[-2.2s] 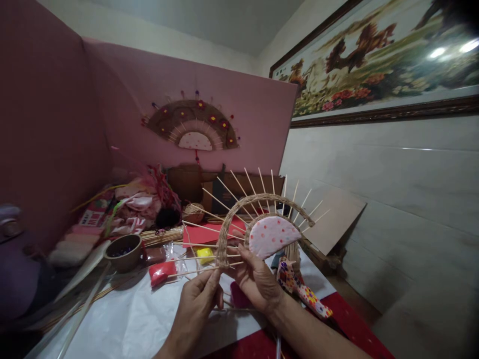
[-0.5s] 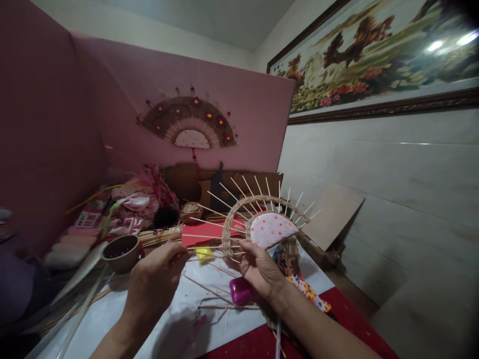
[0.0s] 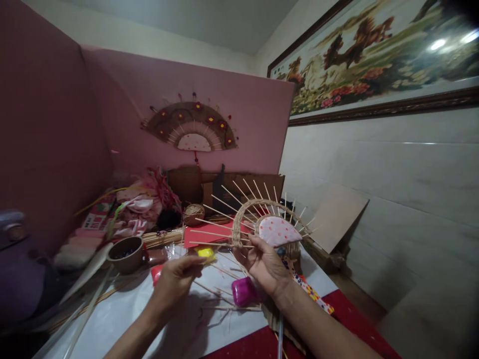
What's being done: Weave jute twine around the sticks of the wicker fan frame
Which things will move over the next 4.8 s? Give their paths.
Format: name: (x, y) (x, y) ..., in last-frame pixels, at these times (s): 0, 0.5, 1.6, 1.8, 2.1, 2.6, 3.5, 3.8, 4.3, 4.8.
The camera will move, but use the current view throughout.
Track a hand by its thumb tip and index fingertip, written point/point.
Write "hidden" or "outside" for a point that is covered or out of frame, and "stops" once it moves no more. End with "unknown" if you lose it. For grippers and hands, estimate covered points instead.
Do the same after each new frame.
wicker fan frame with sticks and pink dotted center: (265, 218) (261, 222) (257, 223) (257, 223) (256, 222) (255, 222) stops
jute twine strand: (208, 257) (211, 260) (214, 264) (216, 263) (215, 266) stops
left hand: (203, 268)/(208, 262) (213, 262)/(209, 254) (217, 263)/(219, 265) (215, 266)/(216, 261) (217, 266)/(218, 266) stops
right hand: (248, 237)/(249, 233) (241, 244)/(239, 239) (239, 246)/(237, 243) (239, 246)/(237, 241) (237, 249)/(233, 244) (237, 249)/(235, 242) (236, 250)/(237, 244) (235, 251)/(234, 246) stops

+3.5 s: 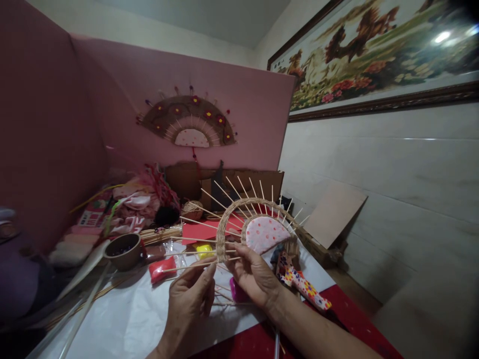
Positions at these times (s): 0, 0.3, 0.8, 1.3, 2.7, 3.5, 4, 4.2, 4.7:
wicker fan frame with sticks and pink dotted center: (253, 219) (252, 220) (251, 219) (251, 222) (248, 224) (248, 224) (252, 221) (247, 220) (244, 222)
jute twine strand: (213, 262) (214, 263) (214, 263) (213, 265) (211, 263) (194, 251) (183, 247) (184, 245) (191, 252)
left hand: (218, 263)/(218, 264) (218, 263)/(218, 262) (217, 263)/(215, 264) (217, 265)/(217, 264) (213, 263)/(213, 264) (191, 253)/(192, 249) (181, 249)/(175, 254) (183, 249)/(181, 246) (189, 250)/(188, 253)
right hand: (234, 247)/(235, 241) (233, 248)/(232, 242) (232, 249)/(229, 243) (234, 247)/(231, 243) (233, 248)/(223, 242) (233, 249)/(227, 245) (234, 246)/(230, 244) (233, 251)/(228, 247) (235, 253)/(223, 245)

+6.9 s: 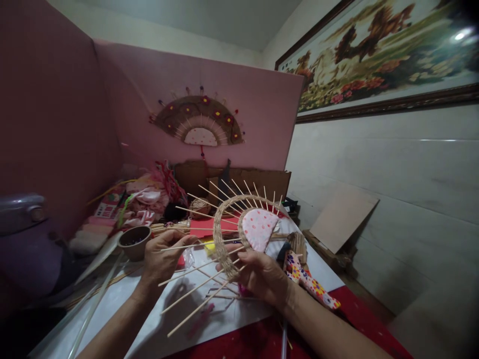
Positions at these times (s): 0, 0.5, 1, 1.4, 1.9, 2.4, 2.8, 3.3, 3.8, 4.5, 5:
wicker fan frame with sticks and pink dotted center: (244, 221) (243, 217) (246, 215) (233, 222) (235, 222) (239, 222) (233, 227) stops
jute twine strand: (196, 238) (192, 243) (184, 237) (189, 232) (189, 231) (188, 232) (201, 245) (203, 244) (205, 244) (206, 243) (209, 247)
left hand: (195, 237)/(189, 241) (189, 244)/(186, 251) (182, 241)/(175, 246) (183, 238)/(179, 240) (180, 237)/(178, 237) (183, 241)/(181, 233) (209, 247)/(208, 250) (208, 248)/(210, 244) (208, 247)/(211, 241) (208, 248)/(212, 238) (211, 253)/(214, 248)
right hand: (240, 258)/(223, 249) (241, 257)/(225, 250) (240, 252)/(227, 245) (239, 268)/(223, 264) (241, 266)/(223, 263) (247, 259)/(229, 254) (244, 272)/(222, 272) (244, 267)/(224, 265) (245, 265)/(222, 263) (246, 266)/(222, 257) (254, 257)/(232, 239)

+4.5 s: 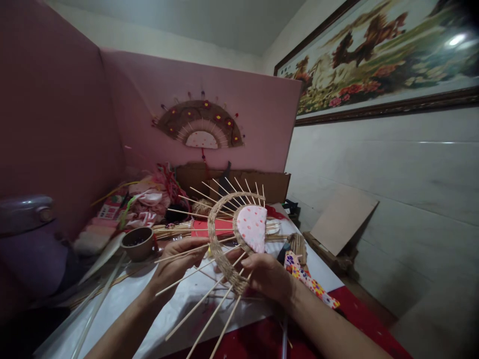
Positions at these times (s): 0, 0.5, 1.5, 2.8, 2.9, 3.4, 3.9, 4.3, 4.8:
wicker fan frame with sticks and pink dotted center: (237, 226) (235, 228) (242, 219) (237, 220) (237, 220) (242, 220) (243, 219) (236, 225) (239, 224)
jute twine strand: (207, 243) (211, 247) (208, 242) (204, 245) (202, 244) (197, 239) (203, 238) (209, 244) (213, 246)
left hand: (210, 248)/(213, 238) (213, 252)/(215, 248) (206, 244)/(208, 246) (204, 247)/(200, 249) (202, 245)/(196, 249) (193, 241)/(195, 238) (202, 243)/(204, 238) (213, 244)/(210, 254) (218, 248)/(220, 253)
right hand: (247, 265)/(223, 257) (254, 256)/(232, 239) (257, 241)/(243, 231) (256, 247)/(237, 245) (257, 247)/(238, 245) (265, 240)/(245, 235) (266, 238)/(250, 227) (259, 247)/(244, 236) (260, 244)/(243, 233)

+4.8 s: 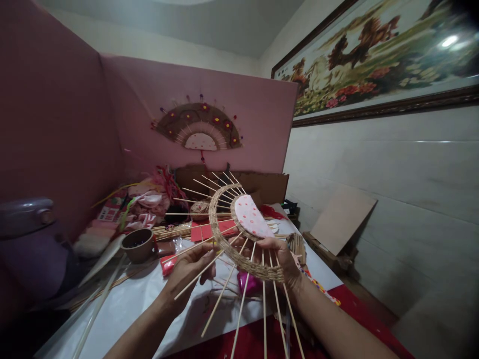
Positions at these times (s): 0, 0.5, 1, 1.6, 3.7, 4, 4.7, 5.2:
wicker fan frame with sticks and pink dotted center: (238, 223) (258, 213) (271, 209) (268, 211) (233, 229) (238, 224) (239, 223) (231, 233)
jute twine strand: (213, 246) (227, 249) (250, 268) (220, 261) (190, 237) (189, 238) (171, 229) (191, 234)
left hand: (217, 248)/(220, 253) (231, 262)/(232, 270) (259, 333)/(265, 349) (207, 258)/(210, 252) (184, 239)/(189, 239) (189, 238)/(192, 241) (170, 232)/(166, 228) (196, 242)/(198, 245)
right hand: (259, 243)/(242, 232) (272, 230)/(257, 213) (281, 222)/(271, 202) (278, 226)/(265, 206) (257, 250)/(236, 241) (262, 244)/(242, 240) (269, 244)/(245, 240) (266, 256)/(240, 258)

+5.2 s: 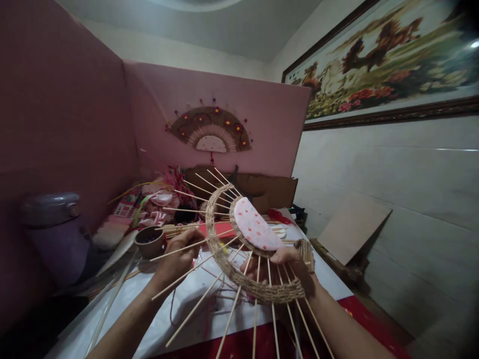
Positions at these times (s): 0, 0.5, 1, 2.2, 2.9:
left hand: (206, 241)/(208, 245) (211, 236)/(216, 237) (212, 238)/(210, 233) stops

